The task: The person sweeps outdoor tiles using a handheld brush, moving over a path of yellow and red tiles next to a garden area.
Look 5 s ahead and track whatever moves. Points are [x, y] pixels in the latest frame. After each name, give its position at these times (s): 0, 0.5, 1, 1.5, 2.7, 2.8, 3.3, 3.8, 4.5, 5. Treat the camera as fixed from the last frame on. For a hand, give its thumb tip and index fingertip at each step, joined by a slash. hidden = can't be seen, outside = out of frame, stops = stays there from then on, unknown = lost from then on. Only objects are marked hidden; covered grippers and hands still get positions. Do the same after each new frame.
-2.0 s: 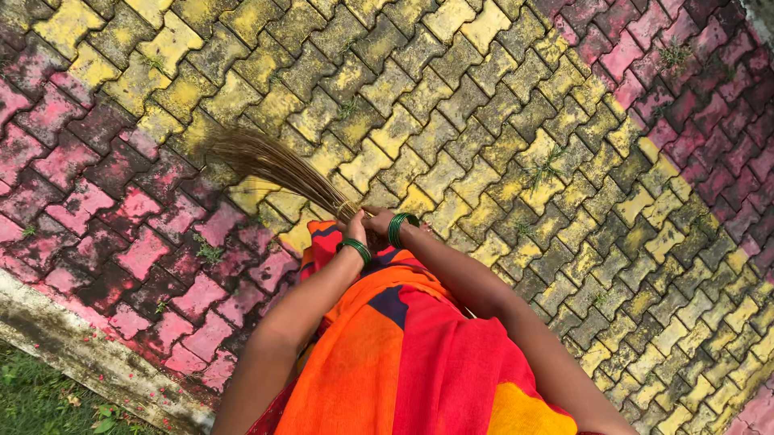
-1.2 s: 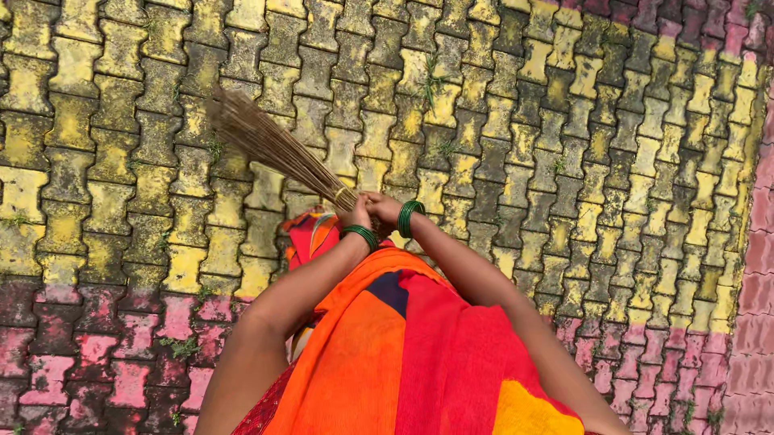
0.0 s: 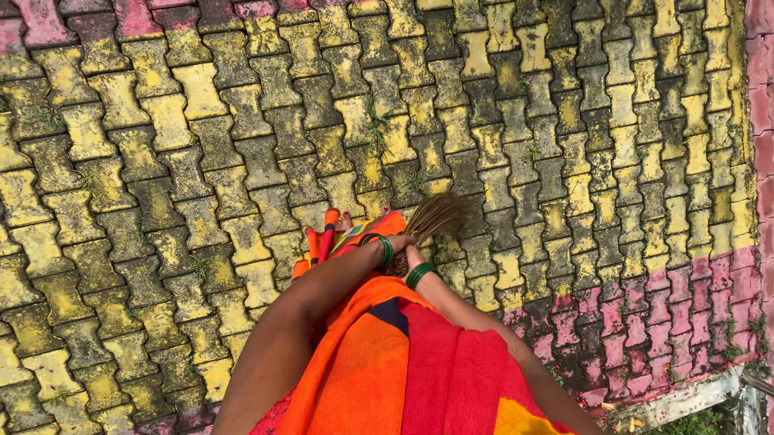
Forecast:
brown stick broom: [426, 222] [308, 90] [412, 67] [497, 124] outside outside outside outside outside outside
left hand: [419, 238]/[413, 241] [372, 168]/[356, 171] [429, 128]/[424, 136] [477, 140]/[473, 145] [471, 1]/[450, 16] outside outside outside outside outside
right hand: [389, 261]/[405, 253] [375, 174]/[378, 147] [418, 141]/[427, 134] [459, 119]/[458, 124] [449, 5]/[453, 21] outside outside outside outside outside

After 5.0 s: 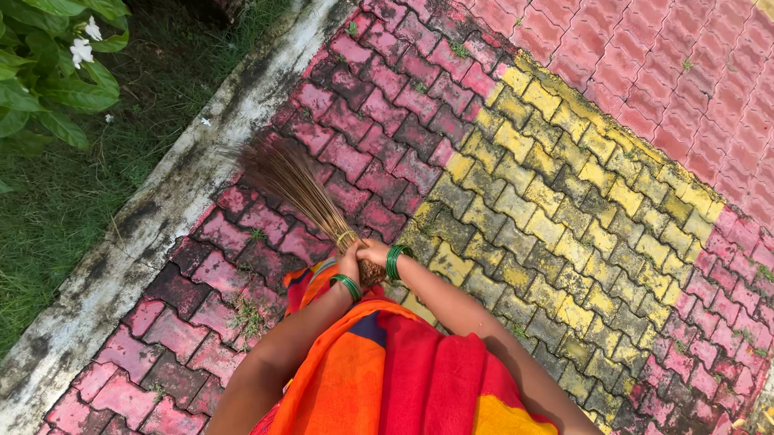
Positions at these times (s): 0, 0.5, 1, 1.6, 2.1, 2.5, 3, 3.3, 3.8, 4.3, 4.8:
brown stick broom: [316, 205] [439, 182] [306, 127] [424, 128] [344, 36] [458, 41] outside outside outside outside outside
left hand: [354, 243]/[353, 242] [416, 220]/[409, 206] [349, 177]/[330, 181] [407, 149]/[404, 153] [387, 89]/[371, 98] [438, 77]/[430, 78] [407, 37]/[390, 42] outside [485, 15]/[478, 21] outside outside
right hand: [350, 257]/[347, 253] [397, 227]/[404, 221] [347, 179]/[345, 170] [389, 141]/[388, 143] [384, 91]/[381, 88] [421, 72]/[428, 77] [402, 13]/[398, 20] [418, 3]/[420, 10] outside/[466, 8] outside outside

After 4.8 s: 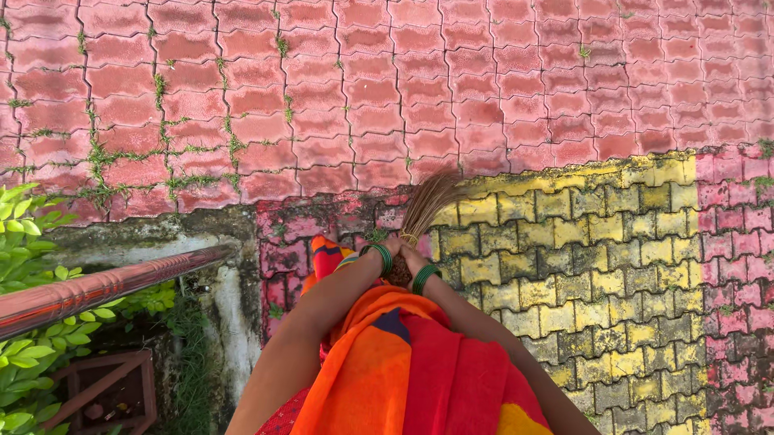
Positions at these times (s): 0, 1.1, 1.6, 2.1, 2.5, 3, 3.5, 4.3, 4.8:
brown stick broom: [417, 221] [428, 170] [371, 89] [514, 129] [448, 15] [491, 65] [566, 9] [650, 19] outside
left hand: [408, 237]/[400, 234] [417, 191]/[412, 165] [407, 150]/[394, 151] [480, 150]/[477, 138] [447, 84]/[438, 80] [485, 97]/[476, 107] [544, 69]/[533, 62] [608, 35]/[590, 36] [580, 4]/[566, 17]
right hand: [399, 245]/[391, 246] [401, 194]/[402, 188] [403, 156]/[401, 143] [465, 149]/[476, 159] [435, 90]/[450, 83] [472, 82]/[467, 93] [547, 64]/[544, 62] [607, 24]/[607, 36] outside/[557, 8]

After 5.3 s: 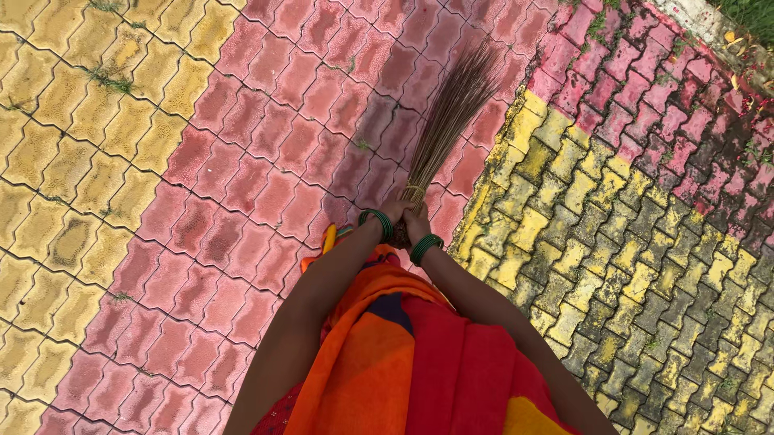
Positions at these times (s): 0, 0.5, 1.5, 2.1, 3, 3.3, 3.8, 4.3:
brown stick broom: [432, 147] [346, 195] [421, 222] [485, 66] outside [404, 17] outside outside
left hand: [412, 203]/[409, 192] [386, 211]/[392, 213] [410, 212]/[407, 221] [438, 103]/[443, 102] [469, 22]/[465, 27] [456, 40]/[470, 53] [535, 3]/[520, 15] outside
right hand: [405, 211]/[409, 202] [376, 224]/[369, 215] [392, 189]/[388, 194] [428, 107]/[430, 109] [474, 27]/[474, 17] [456, 52]/[455, 72] [521, 1]/[508, 2] outside

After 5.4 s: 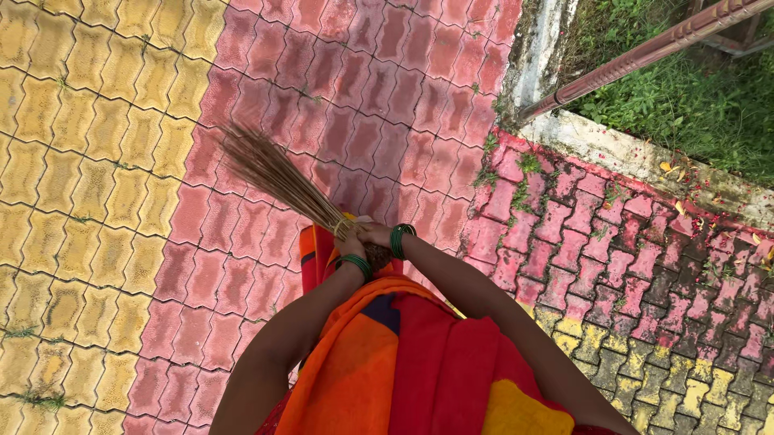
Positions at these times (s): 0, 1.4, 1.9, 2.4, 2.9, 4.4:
brown stick broom: [302, 196] [282, 84] outside [314, 0] outside outside
left hand: [361, 225]/[355, 223] [331, 118]/[317, 133] [426, 44]/[417, 47] [379, 14]/[360, 35] outside outside
right hand: [358, 239]/[348, 235] [334, 123]/[330, 123] [410, 41]/[409, 45] [374, 31]/[372, 37] outside outside

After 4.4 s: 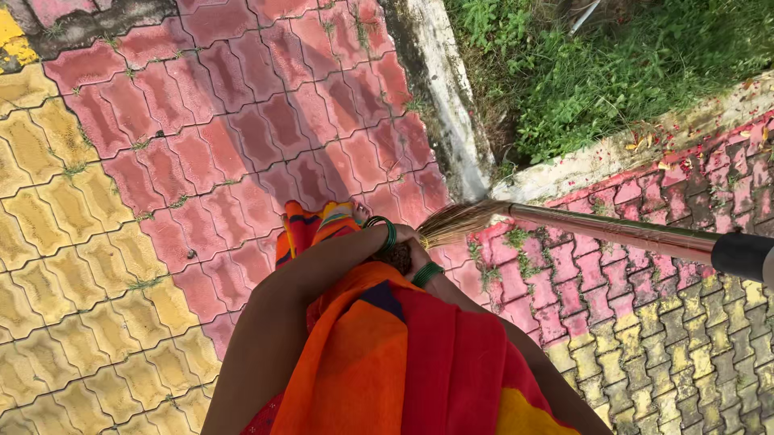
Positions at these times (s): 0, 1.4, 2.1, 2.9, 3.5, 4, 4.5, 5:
brown stick broom: [440, 228] [281, 11] outside outside outside outside outside outside
left hand: [424, 252]/[419, 259] [324, 97]/[308, 84] [409, 28]/[406, 36] outside outside outside outside outside
right hand: [402, 229]/[389, 231] [328, 112]/[327, 96] [395, 34]/[397, 33] [325, 7]/[323, 16] outside outside outside outside

